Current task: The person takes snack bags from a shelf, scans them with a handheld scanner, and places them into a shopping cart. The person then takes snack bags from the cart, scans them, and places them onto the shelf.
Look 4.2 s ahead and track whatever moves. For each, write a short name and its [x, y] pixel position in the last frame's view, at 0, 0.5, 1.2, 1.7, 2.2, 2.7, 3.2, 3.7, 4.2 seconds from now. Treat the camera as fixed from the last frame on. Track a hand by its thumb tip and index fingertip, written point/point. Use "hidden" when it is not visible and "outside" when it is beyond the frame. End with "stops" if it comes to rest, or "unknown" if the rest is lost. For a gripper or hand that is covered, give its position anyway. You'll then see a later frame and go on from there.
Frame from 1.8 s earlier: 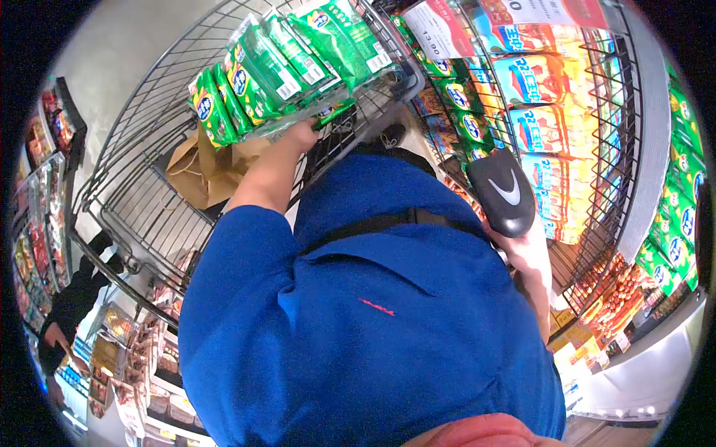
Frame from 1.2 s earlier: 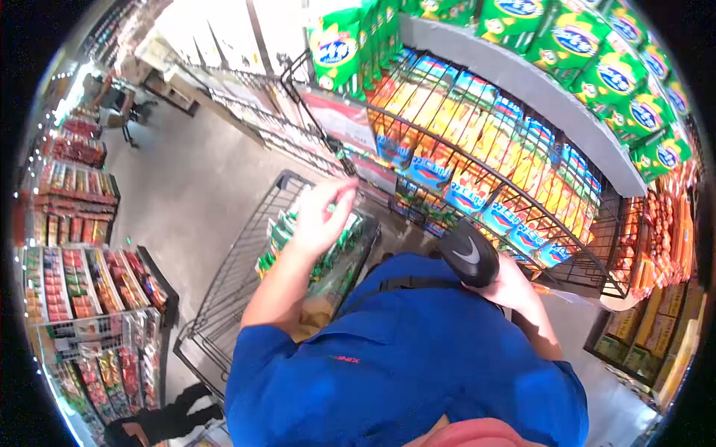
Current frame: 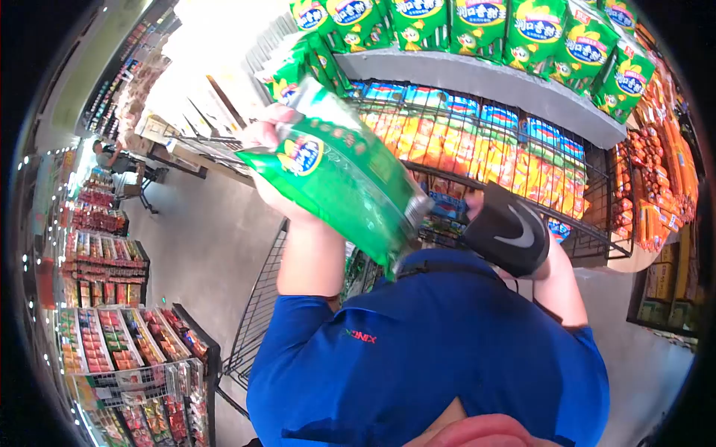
black handheld barcode scanner: [507, 231] [486, 223] [475, 235] [451, 232] [426, 230] [404, 248] [414, 255] [407, 252] [465, 254]
green snack bag: [338, 177] [394, 176] [360, 166] [351, 183] [305, 294] [363, 295] [369, 288] hidden hidden
green snack bag: [286, 80] [286, 80] [286, 80] [286, 80] [286, 80] [286, 80] [286, 80] [286, 80] [282, 101]
left hand: [254, 146]/[275, 146] [325, 168]/[366, 131] [375, 195]/[388, 171] [369, 212]/[380, 187] [315, 314]/[306, 305] [354, 316]/[349, 310] [363, 305]/[353, 295] [332, 250]/[337, 245] [282, 86]/[280, 66]
right hand: [488, 277]/[475, 213] [483, 276]/[454, 188] [473, 279]/[466, 226] [453, 274]/[441, 234] [432, 265]/[425, 231] [410, 277]/[403, 257] [412, 284]/[418, 262] [410, 282]/[406, 249] [454, 285]/[456, 251]

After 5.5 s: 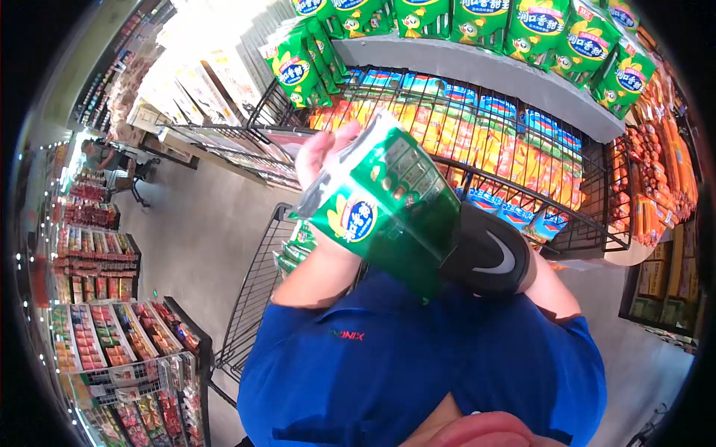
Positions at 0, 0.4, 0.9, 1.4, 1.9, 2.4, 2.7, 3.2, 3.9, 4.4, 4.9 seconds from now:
black handheld barcode scanner: [487, 253] [469, 233] [476, 227] [447, 229] [409, 232] [400, 232] [406, 235] [418, 240] [460, 236] [498, 244] [492, 239]
green snack bag: [386, 209] [385, 172] [361, 164] [339, 187] [278, 269] [346, 292] [352, 285] [347, 282] hidden hidden hidden
green snack bag: [292, 72] [292, 72] [292, 72] [292, 72] [292, 72] [292, 72] [292, 72] [292, 72] [292, 72] [302, 68] [301, 93]
left hand: [330, 161]/[339, 137] [417, 224]/[428, 192] [390, 207]/[400, 175] [364, 225]/[377, 191] [293, 283]/[293, 263] [343, 316]/[334, 305] [346, 306]/[338, 296] [345, 297]/[336, 299] [310, 88]/[304, 61] [292, 51]/[296, 44] [256, 68]/[251, 74]
right hand: [457, 292]/[434, 237] [462, 276]/[450, 204] [474, 270]/[467, 211] [449, 271]/[431, 217] [418, 261]/[396, 241] [397, 266]/[395, 233] [403, 269]/[403, 241] [417, 270]/[412, 240] [459, 270]/[460, 235] [485, 273]/[491, 240] [487, 278]/[487, 231]

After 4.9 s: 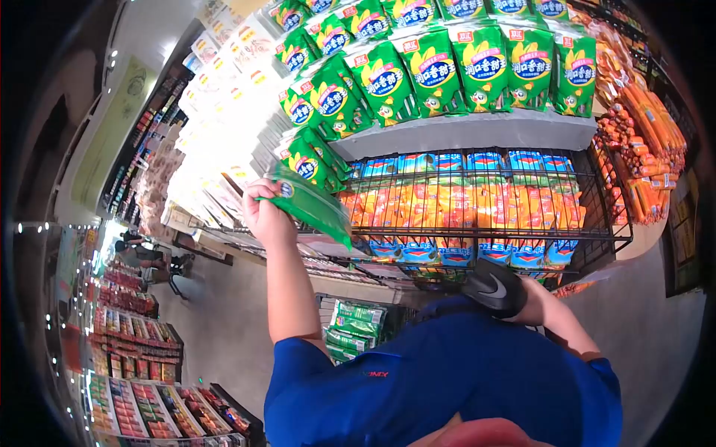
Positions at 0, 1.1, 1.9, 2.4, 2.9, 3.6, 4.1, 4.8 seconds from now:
black handheld barcode scanner: [493, 287] [471, 264] [437, 293] [442, 285] [421, 308] [423, 315] [420, 310] [417, 311]
green snack bag: [310, 206] [403, 233] [342, 272] [296, 357] [385, 385] [380, 377] [372, 393] [331, 377]
left hand: [270, 190]/[268, 196] [425, 281]/[426, 254] [359, 296]/[369, 270] [318, 363]/[309, 356] [380, 403]/[373, 390] [377, 393]/[371, 383] [371, 409]/[364, 401] [333, 383]/[329, 382]
right hand: [496, 322]/[488, 281] [476, 306]/[453, 242] [448, 327]/[428, 282] [452, 313]/[434, 292] [431, 331]/[423, 313] [430, 336]/[426, 317] [428, 333]/[425, 315] [424, 335]/[420, 307]

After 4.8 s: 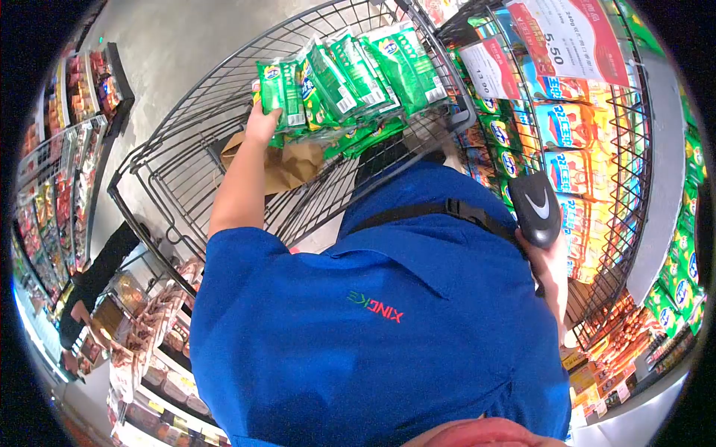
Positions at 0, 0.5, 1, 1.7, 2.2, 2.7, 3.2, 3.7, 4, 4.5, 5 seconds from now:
black handheld barcode scanner: [536, 208] [532, 205] [557, 241] [588, 303] [618, 331] [613, 329] [614, 316] [613, 303] [595, 280] [586, 238] [566, 220]
green snack bag: hidden hidden hidden hidden [697, 224] [668, 297] [669, 240] [665, 231] [486, 46] [277, 93] [283, 87]
left hand: [281, 109]/[272, 101] [282, 95]/[270, 86] unknown
right hand: [517, 237]/[537, 203] [515, 232]/[527, 206] [538, 266]/[557, 234] [570, 313]/[590, 298] [593, 332]/[637, 309] [585, 337]/[625, 312] [597, 326]/[621, 306] [587, 319]/[619, 296] [568, 295]/[582, 267] [560, 260]/[577, 232] [541, 244]/[562, 215]

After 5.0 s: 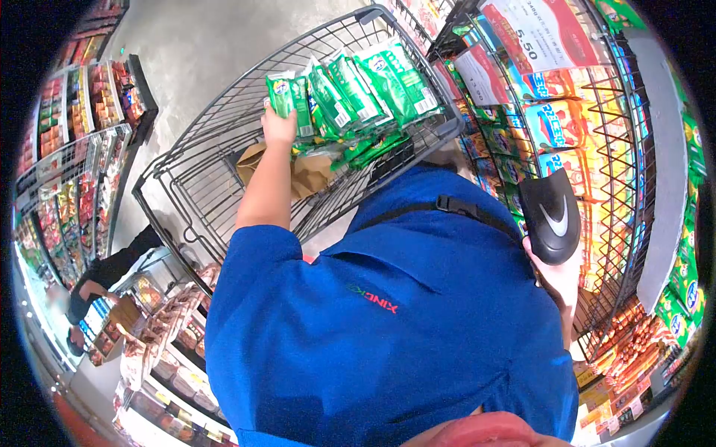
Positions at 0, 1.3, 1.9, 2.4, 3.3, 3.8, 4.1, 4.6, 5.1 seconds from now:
black handheld barcode scanner: [550, 217] [581, 323] [610, 307] [615, 299] [549, 225] [556, 230] [557, 234] [589, 303] [578, 332]
green snack bag: hidden hidden [666, 124] [659, 172] [261, 104] [290, 104] [308, 102] hidden hidden
right hand: [524, 243]/[546, 213] [565, 334]/[587, 313] [584, 328]/[617, 294] [587, 320]/[622, 287] [531, 245]/[550, 217] [529, 253]/[544, 233] [536, 258]/[560, 231] [561, 317]/[595, 292] [560, 340]/[582, 324]

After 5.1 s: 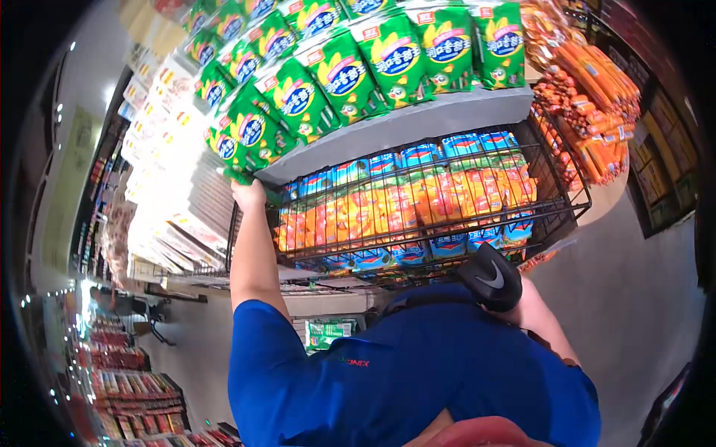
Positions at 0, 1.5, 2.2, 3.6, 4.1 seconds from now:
black handheld barcode scanner: [490, 277] [353, 323] [345, 320] [357, 330] [479, 304]
green snack bag: [251, 182] [269, 332] [260, 403] [304, 387] hidden
left hand: [256, 179]/[236, 180] [269, 343]/[259, 317] [262, 403]/[255, 403] [326, 388]/[307, 388] [387, 372]/[387, 367]
right hand: [480, 311]/[484, 270] [374, 349]/[342, 318] [359, 342]/[339, 322] [371, 349]/[360, 332] [485, 318]/[480, 310]

